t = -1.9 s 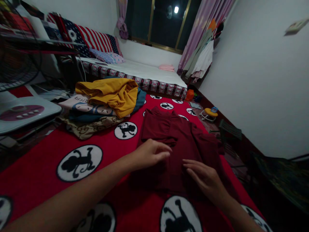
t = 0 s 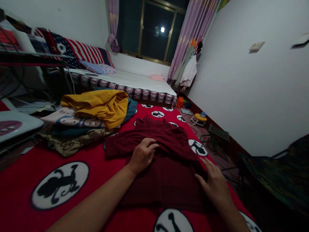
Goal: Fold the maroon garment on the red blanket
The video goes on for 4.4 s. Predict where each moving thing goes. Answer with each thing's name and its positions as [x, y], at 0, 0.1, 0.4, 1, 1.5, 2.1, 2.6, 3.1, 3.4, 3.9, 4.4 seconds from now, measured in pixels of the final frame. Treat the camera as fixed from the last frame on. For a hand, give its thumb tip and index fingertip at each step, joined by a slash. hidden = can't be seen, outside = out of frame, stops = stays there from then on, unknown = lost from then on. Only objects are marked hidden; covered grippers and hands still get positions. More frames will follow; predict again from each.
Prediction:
maroon sweatshirt: [159, 161] [159, 161] [159, 161] [153, 157] [155, 160] [154, 156] [152, 160] [155, 157] [155, 158] [152, 159] [152, 156]
left hand: [154, 150]/[159, 147] [150, 150]/[156, 142] [145, 143]/[150, 141] [125, 106]/[132, 105] [149, 131]/[155, 129] [157, 130]/[158, 129] [149, 131]/[147, 127] [149, 146]/[152, 134] [150, 170]/[154, 165] [153, 197]/[157, 188] [154, 193]/[159, 193]
right hand: [197, 171]/[199, 159] [203, 176]/[204, 163] [204, 177]/[201, 170] [171, 179]/[167, 171] [182, 137]/[181, 133] [173, 123]/[171, 122] [168, 126]/[170, 122] [169, 145]/[169, 137] [171, 155]/[170, 148] [161, 142]/[164, 138] [155, 135]/[156, 132]

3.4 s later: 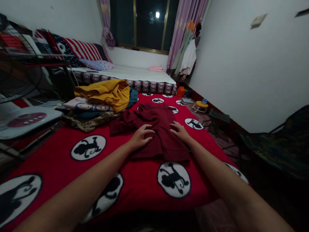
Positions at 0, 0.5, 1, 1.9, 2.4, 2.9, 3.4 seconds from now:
left hand: [153, 139]/[156, 135] [156, 154]/[159, 148] [157, 151]/[161, 152] [159, 151]/[165, 144] [162, 151]/[164, 153] [142, 132]/[145, 131] [120, 126]/[111, 132]
right hand: [170, 130]/[169, 125] [162, 120]/[164, 117] [156, 117]/[157, 114] [165, 122]/[164, 120] [172, 130]/[171, 130] [152, 122]/[154, 116] [152, 121]/[154, 116]

